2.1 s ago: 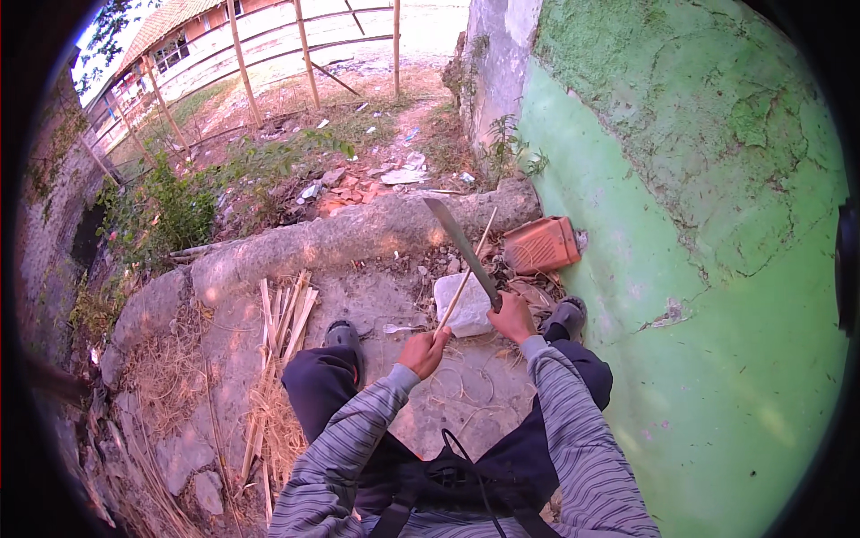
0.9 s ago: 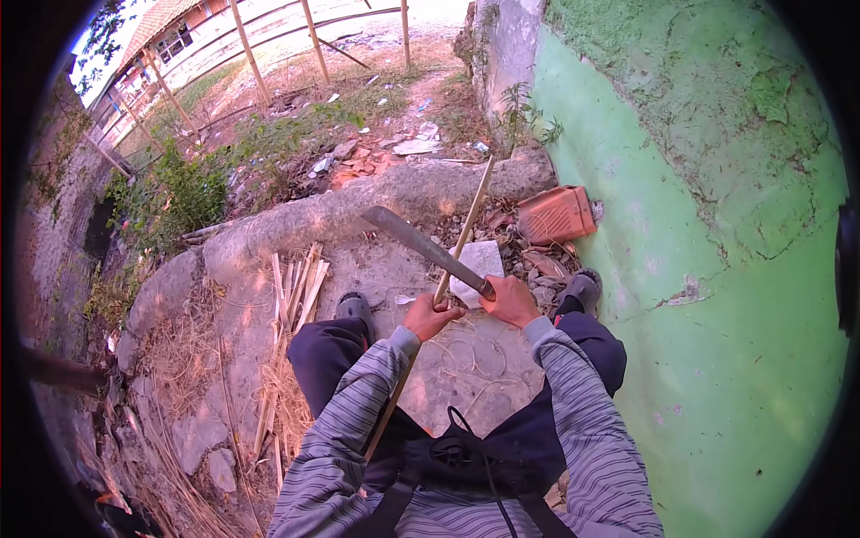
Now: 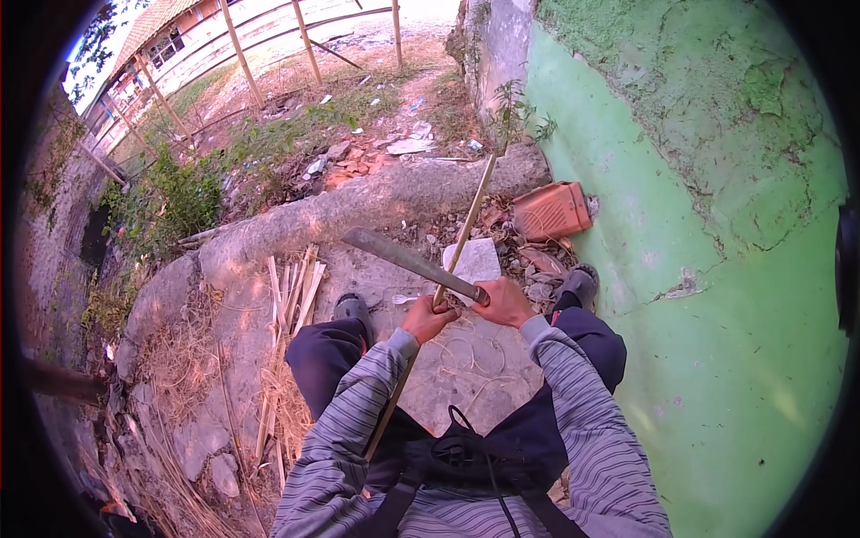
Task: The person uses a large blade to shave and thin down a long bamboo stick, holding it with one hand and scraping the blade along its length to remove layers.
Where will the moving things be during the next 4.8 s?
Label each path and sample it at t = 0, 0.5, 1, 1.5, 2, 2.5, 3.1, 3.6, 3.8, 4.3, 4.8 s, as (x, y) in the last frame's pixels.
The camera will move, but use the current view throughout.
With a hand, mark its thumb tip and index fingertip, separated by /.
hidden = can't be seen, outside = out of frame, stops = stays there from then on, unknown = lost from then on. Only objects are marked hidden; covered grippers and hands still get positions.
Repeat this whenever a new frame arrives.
machete with wooden handle: (423, 268) (437, 247) (427, 254) (430, 247) (426, 273) (446, 277) stops
left hand: (460, 313)/(431, 315) (458, 314)/(431, 318) (458, 302)/(434, 313) (447, 278)/(435, 312) (446, 272)/(445, 304) (451, 271)/(452, 298) (437, 268)/(434, 302) (442, 269)/(438, 301) stops
right hand: (477, 302)/(483, 297) (484, 292)/(491, 288) (479, 287)/(485, 282) (475, 287)/(484, 277) (469, 308)/(480, 290) (483, 460)/(487, 407) unknown

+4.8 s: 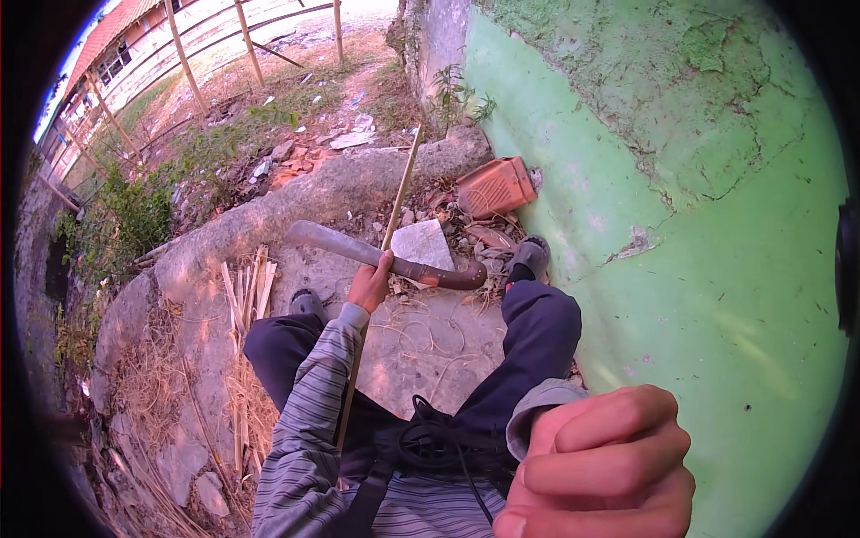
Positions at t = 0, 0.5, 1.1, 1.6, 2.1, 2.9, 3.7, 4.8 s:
machete with wooden handle: (387, 262) (375, 262) (377, 255) (384, 237) (380, 241) (381, 235) (403, 219) (375, 254)
long thin bamboo stick: (376, 278) (367, 283) (385, 278) (389, 281) (388, 283) (390, 292) (394, 298) (381, 313)
left hand: (388, 251)/(391, 281) (379, 252)/(383, 281) (397, 254)/(398, 277) (418, 275)/(389, 293) (411, 290)/(388, 298) (407, 298)/(388, 302) (410, 302)/(395, 305) (401, 314)/(384, 318)
right hand: outside (434, 523)/outside (428, 295)/(440, 277) (434, 273)/(446, 267) (431, 280)/(437, 274) (431, 277)/(437, 273) (439, 267)/(445, 264) (429, 284)/(435, 277)

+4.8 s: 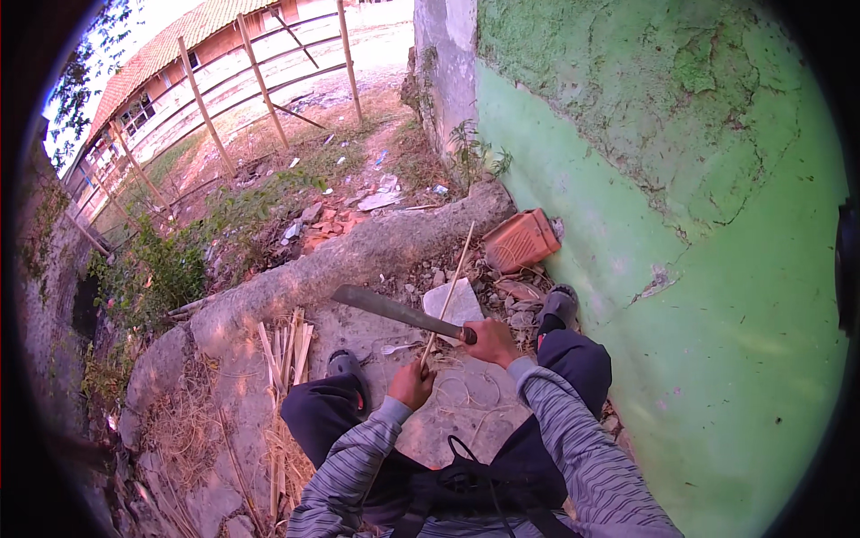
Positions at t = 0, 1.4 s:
machete with wooden handle: (410, 317) (430, 351)
long thin bamboo stick: (418, 373) (419, 413)
left hand: (438, 373)/(421, 377) (443, 412)/(425, 413)
right hand: (463, 343)/(468, 336) (466, 384)/(472, 382)

